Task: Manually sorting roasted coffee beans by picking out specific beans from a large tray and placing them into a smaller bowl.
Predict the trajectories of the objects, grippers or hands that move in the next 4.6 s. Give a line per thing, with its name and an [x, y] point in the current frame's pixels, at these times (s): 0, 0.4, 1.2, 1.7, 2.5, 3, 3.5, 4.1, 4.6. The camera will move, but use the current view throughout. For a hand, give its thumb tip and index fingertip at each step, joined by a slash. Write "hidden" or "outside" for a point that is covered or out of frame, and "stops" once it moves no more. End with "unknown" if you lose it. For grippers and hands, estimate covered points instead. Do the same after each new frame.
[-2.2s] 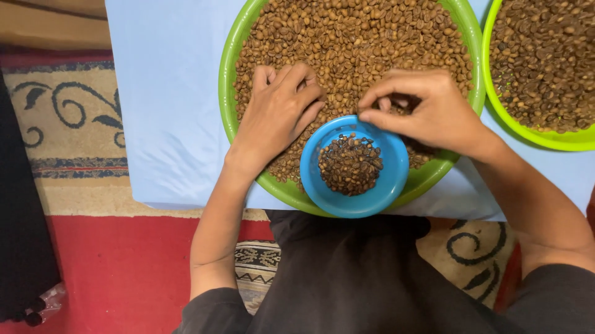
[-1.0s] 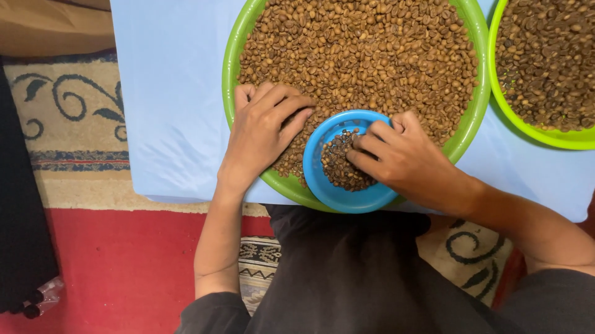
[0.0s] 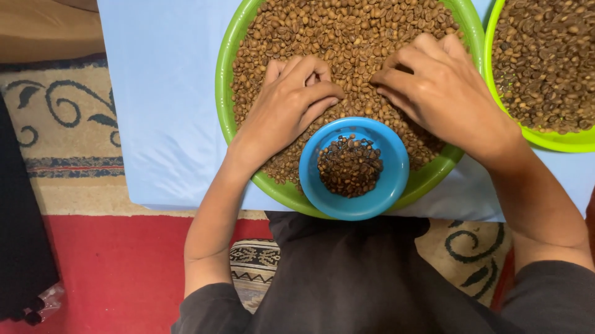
small blue plastic bowl: [354, 169] [354, 169] [354, 169] [354, 169] [355, 169] [354, 179] [349, 164] [351, 114] [349, 116]
left hand: [336, 104]/[338, 98] [332, 112]/[336, 92] [321, 115]/[320, 108] [334, 168]/[338, 164] [314, 163]/[308, 142] [313, 168]/[308, 147] [312, 154]/[309, 134] [310, 105]/[299, 68] [299, 99]/[302, 71]
right hand: [384, 92]/[378, 78] [382, 98]/[387, 85] [392, 97]/[391, 82] [380, 111]/[382, 97] [384, 137]/[380, 121] [384, 147]/[382, 132] [382, 136]/[382, 120] [386, 84]/[389, 62] [392, 79]/[395, 57]

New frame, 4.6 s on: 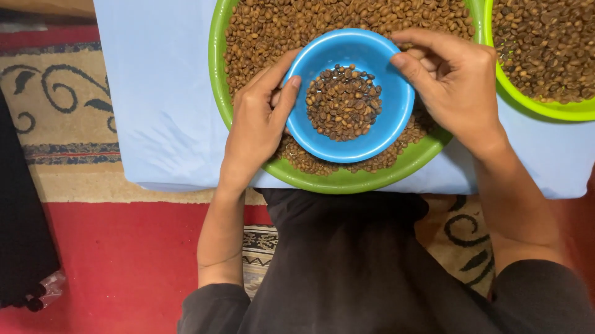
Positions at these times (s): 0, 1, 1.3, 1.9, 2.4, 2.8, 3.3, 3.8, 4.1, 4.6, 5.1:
small blue plastic bowl: [349, 96] [314, 154] [327, 159] [358, 159] [323, 165] [308, 148] [329, 157] [353, 157] [358, 155] stops
left hand: [298, 82]/[300, 52] [274, 142]/[278, 117] [285, 147]/[290, 122] [315, 148]/[320, 122] [279, 155]/[285, 130] [260, 139]/[268, 113] [284, 143]/[293, 118] [312, 150]/[316, 121] [316, 151]/[318, 120] [328, 77]/[332, 58] [345, 68]/[348, 56]
right hand: [394, 60]/[397, 36] [394, 165]/[383, 151] [396, 133]/[380, 123] [360, 96]/[344, 88] [398, 162]/[382, 155] [368, 182]/[354, 183] [380, 121]/[355, 119] [387, 99]/[366, 94] [408, 102]/[397, 89] [404, 71]/[401, 56] [406, 70]/[403, 56]

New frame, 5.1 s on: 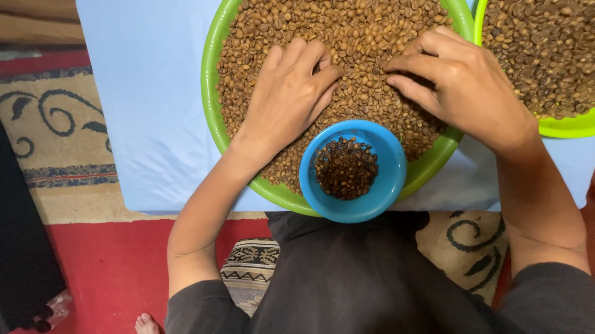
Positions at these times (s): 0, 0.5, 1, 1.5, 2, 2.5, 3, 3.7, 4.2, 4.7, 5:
left hand: [335, 80]/[337, 68] [323, 83]/[323, 75] [327, 126]/[328, 119] [336, 149]/[336, 146] [334, 133]/[332, 126] [320, 76]/[322, 63] [320, 79]/[321, 71] [319, 76]/[315, 72] [341, 91]/[351, 63] [312, 98]/[311, 85] [297, 110]/[299, 94]
right hand: [397, 79]/[393, 65] [372, 72]/[368, 59] [369, 65]/[366, 53] [375, 74]/[372, 62] [384, 108]/[383, 99] [374, 70]/[374, 58] [380, 69]/[381, 59] [360, 155]/[350, 149] [370, 132]/[369, 124] [379, 96]/[401, 29] [362, 92]/[367, 26]

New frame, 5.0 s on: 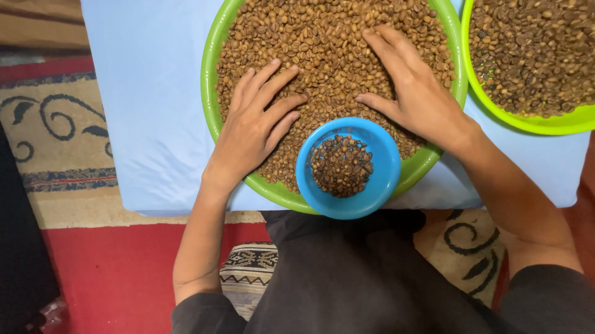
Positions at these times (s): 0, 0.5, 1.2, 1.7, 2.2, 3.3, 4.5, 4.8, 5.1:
left hand: [300, 115]/[302, 99] [296, 133]/[274, 81] [292, 137]/[269, 86] [258, 137]/[257, 119] [264, 155]/[253, 126] [264, 100]/[263, 85] [309, 111]/[299, 78] [304, 112]/[304, 101] [298, 118]/[303, 107]
right hand: [363, 97]/[368, 34] [382, 107]/[355, 83] [342, 94]/[324, 58] [280, 62]/[271, 45] [281, 128]/[259, 86] [367, 102]/[352, 85] [368, 104]/[359, 87] [364, 96]/[360, 84] [331, 85]/[330, 73]

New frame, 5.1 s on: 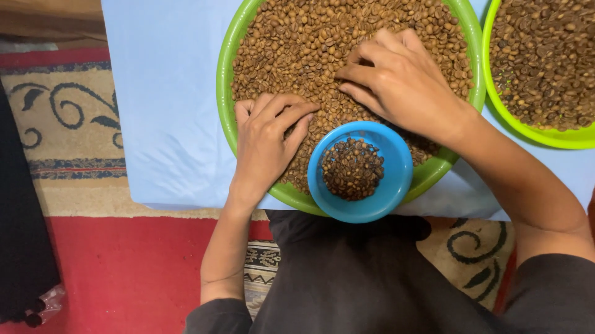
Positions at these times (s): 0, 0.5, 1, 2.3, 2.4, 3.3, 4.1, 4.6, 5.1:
left hand: [310, 118]/[316, 107] [303, 120]/[307, 104] [323, 116]/[326, 105] [316, 109]/[317, 97] [312, 111]/[311, 91] [341, 120]/[343, 75] [322, 111]/[308, 63] [373, 103]/[368, 41] [351, 96]/[353, 58]
right hand: [345, 87]/[344, 74] [349, 83]/[348, 75] [353, 81]/[352, 73] [359, 116]/[361, 109] [361, 110]/[360, 101] [383, 186]/[370, 176] [420, 115]/[408, 71] [388, 90]/[363, 61] [418, 108]/[392, 84]

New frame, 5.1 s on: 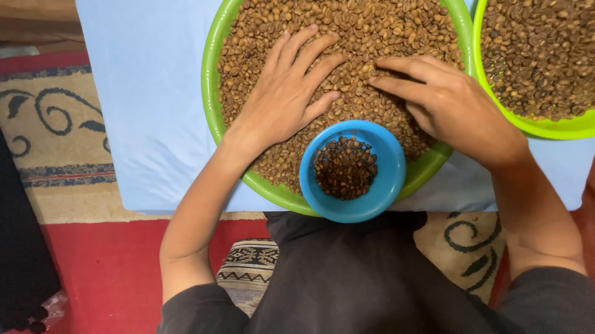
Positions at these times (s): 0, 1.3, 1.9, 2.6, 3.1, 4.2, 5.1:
left hand: [337, 92]/[338, 53] [320, 106]/[305, 57] [337, 84]/[324, 48] [332, 81]/[324, 49] [329, 83]/[322, 53] [334, 97]/[334, 72] [319, 91]/[327, 87]
right hand: [406, 102]/[377, 79] [370, 107]/[354, 85] [384, 38]/[388, 24] [385, 37]/[387, 29] [391, 35]/[390, 28] [359, 160]/[347, 152] [363, 87]/[366, 76]

